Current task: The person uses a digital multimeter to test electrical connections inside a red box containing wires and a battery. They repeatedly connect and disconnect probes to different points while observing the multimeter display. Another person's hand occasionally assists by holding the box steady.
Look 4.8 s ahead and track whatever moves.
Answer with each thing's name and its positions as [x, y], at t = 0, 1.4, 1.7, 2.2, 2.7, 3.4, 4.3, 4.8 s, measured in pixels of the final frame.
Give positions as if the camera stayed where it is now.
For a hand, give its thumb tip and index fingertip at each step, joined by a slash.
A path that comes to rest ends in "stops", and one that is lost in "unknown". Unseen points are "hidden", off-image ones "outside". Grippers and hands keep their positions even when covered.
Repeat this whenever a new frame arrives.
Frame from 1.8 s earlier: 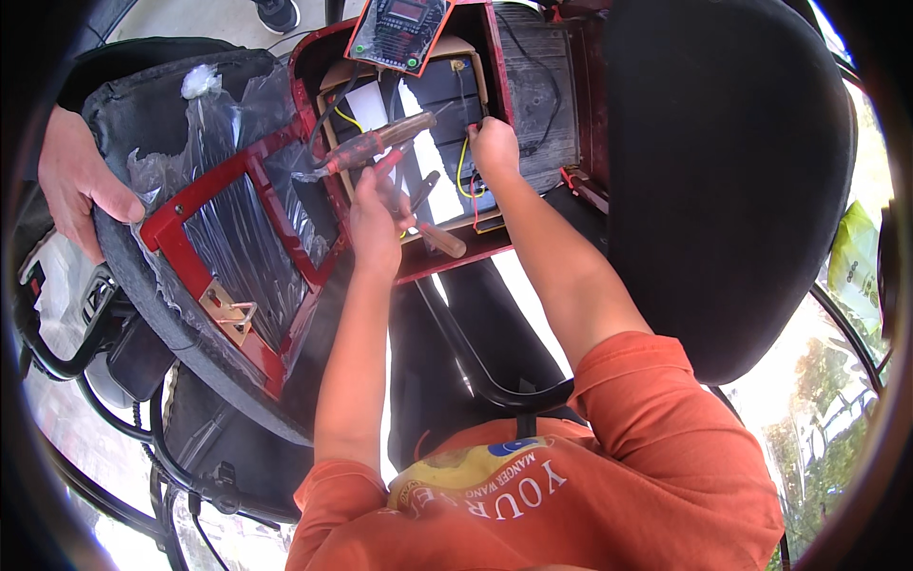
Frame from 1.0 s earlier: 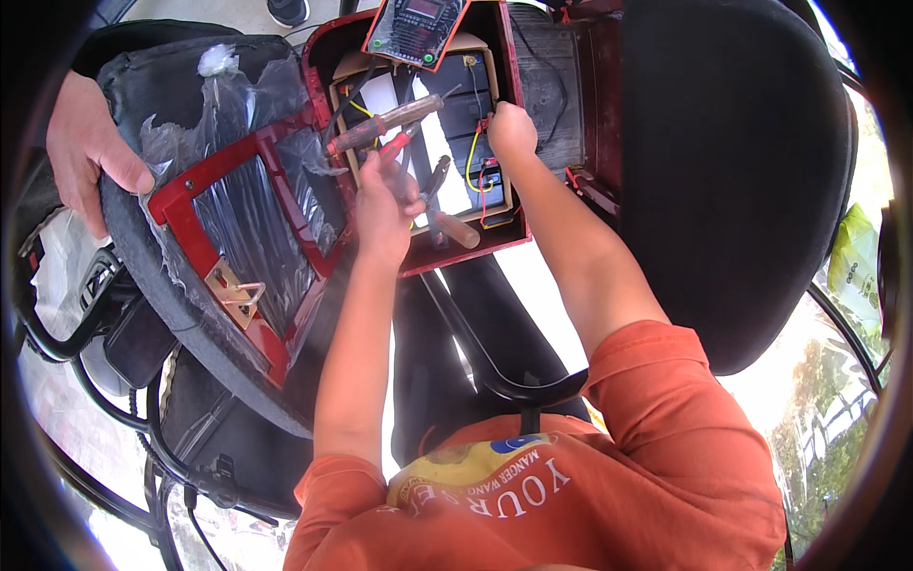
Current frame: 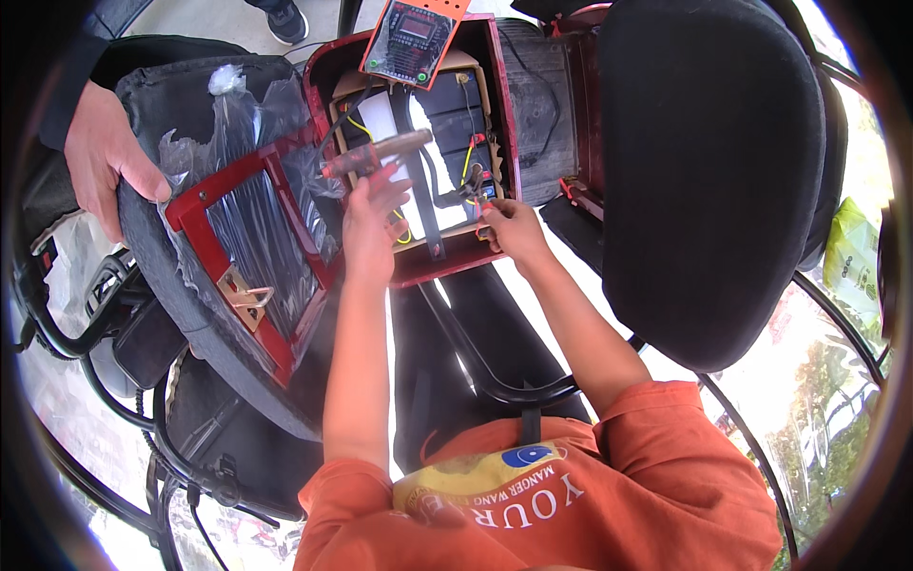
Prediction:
red-handled tester clamp with probe: [377, 153] [371, 161] [387, 169] [398, 166] [380, 144] [397, 140] [472, 166] [476, 166]
black-handled tester clamp with probe: [469, 193] [416, 215] [415, 222] [414, 224] [394, 223] [394, 209] [375, 199] [379, 199]
left hand: [361, 179]/[386, 175] [349, 190]/[355, 184] [375, 193]/[374, 187] [390, 191]/[382, 180] [367, 166]/[364, 158] [399, 168]/[389, 160] [316, 150]/[338, 145] [315, 151]/[340, 147]
right hand: [481, 207]/[479, 211] [412, 252]/[437, 240] [396, 257]/[428, 236] [396, 267]/[418, 250] [372, 256]/[385, 250] [426, 183]/[441, 139] [478, 166]/[487, 160] [479, 171]/[488, 163]

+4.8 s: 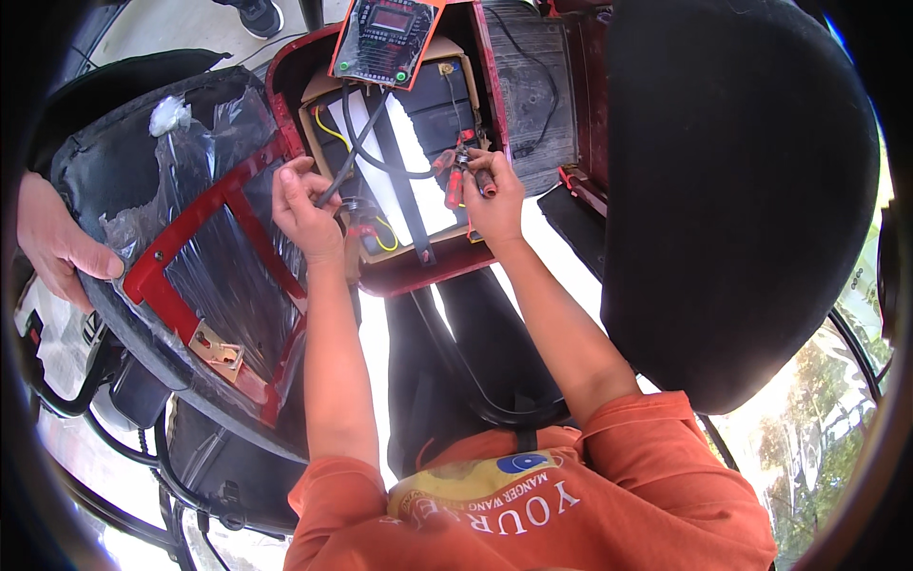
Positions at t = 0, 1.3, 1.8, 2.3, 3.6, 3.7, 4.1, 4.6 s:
red-handled tester clamp with probe: [464, 168] [466, 165] [463, 164] [465, 162] [456, 152] stops
black-handled tester clamp with probe: [357, 217] [343, 209] [346, 205] [351, 203] [400, 224] [400, 222] [409, 196] [408, 192]
left hand: [282, 171]/[311, 162] [267, 162]/[296, 155] [270, 156]/[299, 155] [282, 148]/[312, 150] [313, 136]/[331, 146] [312, 133]/[329, 142] [316, 122]/[332, 131] [314, 124]/[332, 134]
right hand: [468, 174]/[477, 166] [471, 169]/[481, 162] [470, 162]/[477, 159] [478, 149]/[477, 145] [428, 219]/[448, 191] [428, 220]/[447, 191] [431, 225]/[445, 188] [440, 215]/[449, 183]

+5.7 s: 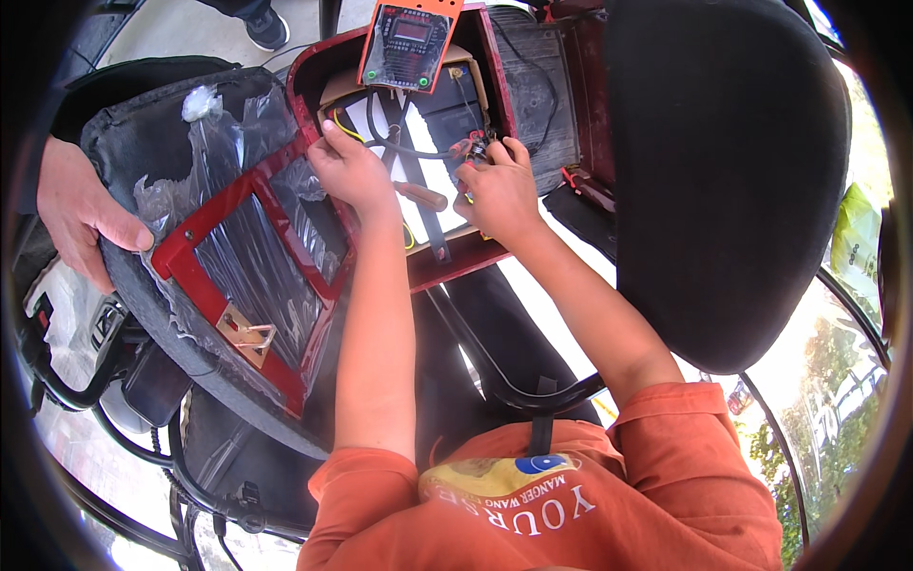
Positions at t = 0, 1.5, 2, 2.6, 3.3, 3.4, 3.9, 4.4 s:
red-handled tester clamp with probe: [475, 150] [483, 152] [482, 152] [482, 151] [484, 150] [482, 149] [492, 139] [489, 156]
right hand: [465, 195]/[467, 184] [484, 184]/[484, 184] [485, 191]/[482, 184] [485, 190]/[482, 183] [485, 189]/[485, 186] [487, 191]/[487, 189] [492, 177]/[477, 169] [467, 187]/[465, 190]

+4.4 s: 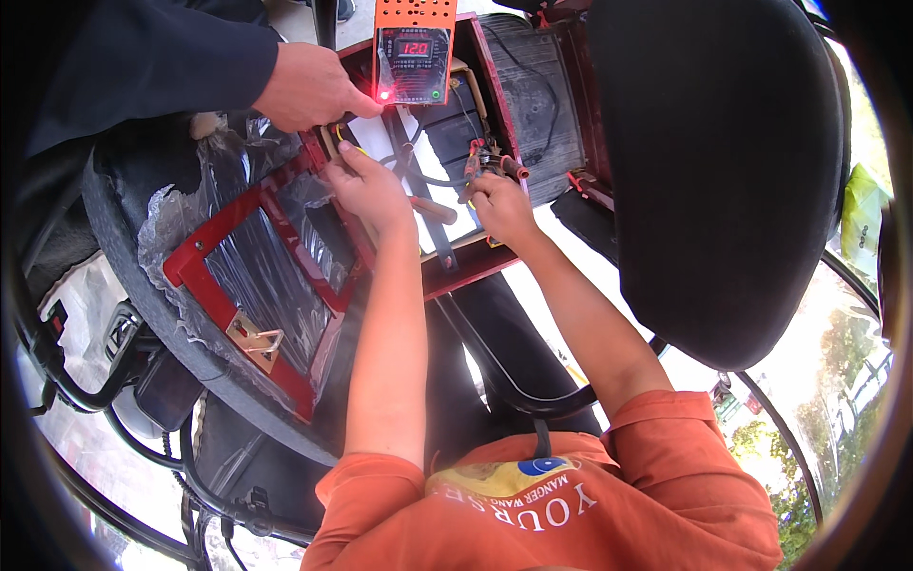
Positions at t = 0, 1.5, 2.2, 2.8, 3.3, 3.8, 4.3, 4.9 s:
black-handled tester clamp with probe: [429, 208] [435, 198] [434, 195] [433, 192] stops
left hand: [344, 143]/[354, 151] [347, 145]/[364, 157] [357, 145]/[363, 153] [363, 144]/[375, 162] [361, 147]/[380, 174] [363, 146]/[381, 170] [361, 147]/[379, 171] [365, 145]/[372, 154]
right hand: [469, 195]/[468, 199] [448, 220]/[462, 204] [452, 214]/[461, 199] [453, 210]/[462, 198] stops

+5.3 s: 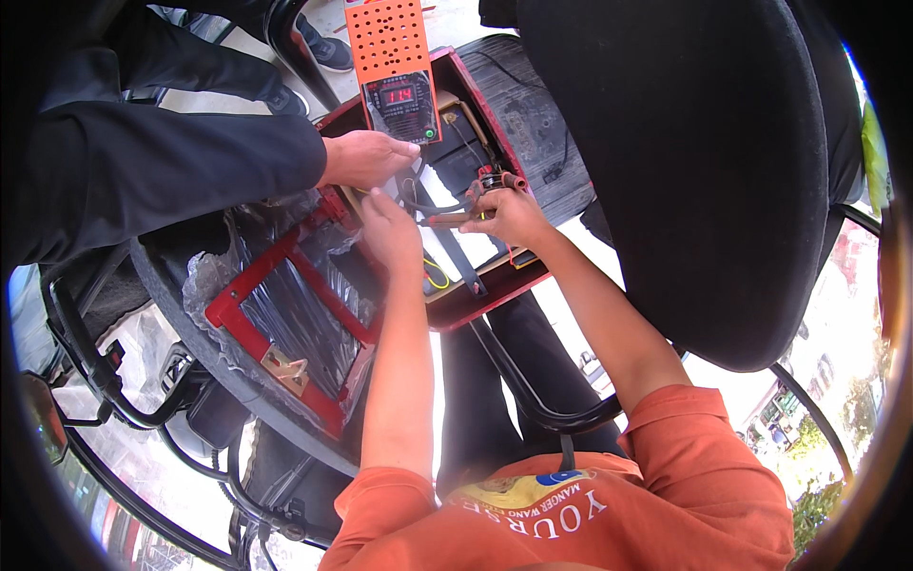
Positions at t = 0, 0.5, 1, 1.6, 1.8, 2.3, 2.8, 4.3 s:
black-handled tester clamp with probe: [445, 220] [443, 219] [445, 219] [446, 218] [446, 218] [445, 218] [445, 217] [426, 238]
left hand: [376, 189]/[383, 195] [376, 187]/[380, 192] [377, 187]/[381, 190] [377, 186]/[381, 190] [377, 185]/[381, 189] [377, 186]/[383, 192] [377, 184]/[382, 189] [429, 294]/[436, 293]

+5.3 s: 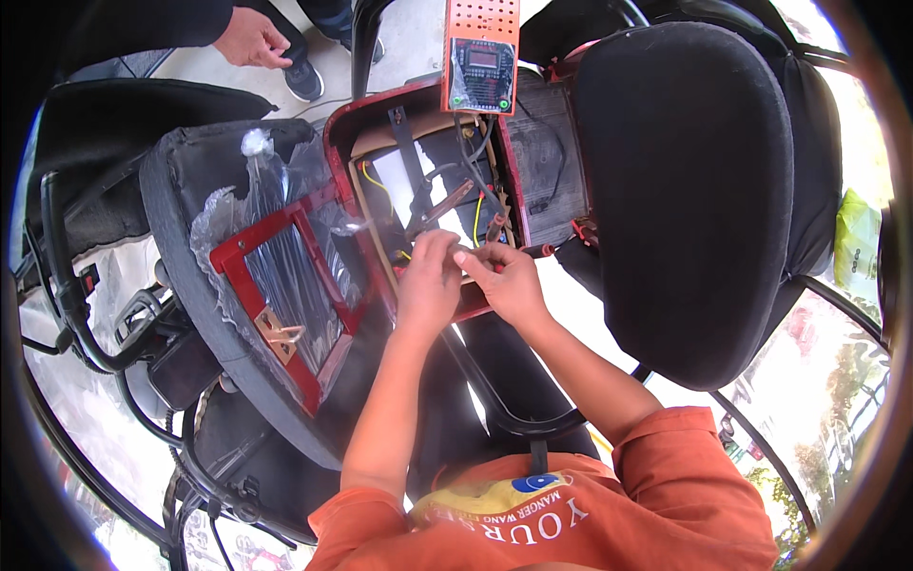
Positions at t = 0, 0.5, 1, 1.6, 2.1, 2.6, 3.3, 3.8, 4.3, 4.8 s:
red-handled tester clamp with probe: [496, 226] [504, 243] [447, 237] [425, 256] [386, 265] [389, 265] [344, 223] [373, 216] [373, 205] [374, 202]
black-handled tester clamp with probe: [437, 208] [448, 210] [432, 214] [413, 224] [417, 247] [423, 262] [454, 199] [478, 150] [469, 160] [462, 161]
left hand: [454, 264]/[453, 238] [436, 243]/[454, 228] [458, 290]/[464, 262] [455, 266]/[454, 244] [418, 283]/[422, 240] [414, 283]/[418, 246] [351, 240]/[353, 219] [361, 225]/[359, 217] [351, 209]/[351, 193] [352, 203]/[354, 196]
right hand: [460, 257]/[469, 266] [472, 263]/[479, 241] [444, 276]/[434, 229] [472, 192]/[470, 174] [444, 252]/[409, 226] [422, 272]/[410, 245] [483, 219]/[493, 216] [505, 162]/[515, 166] [498, 167]/[506, 165] [491, 155]/[495, 145]

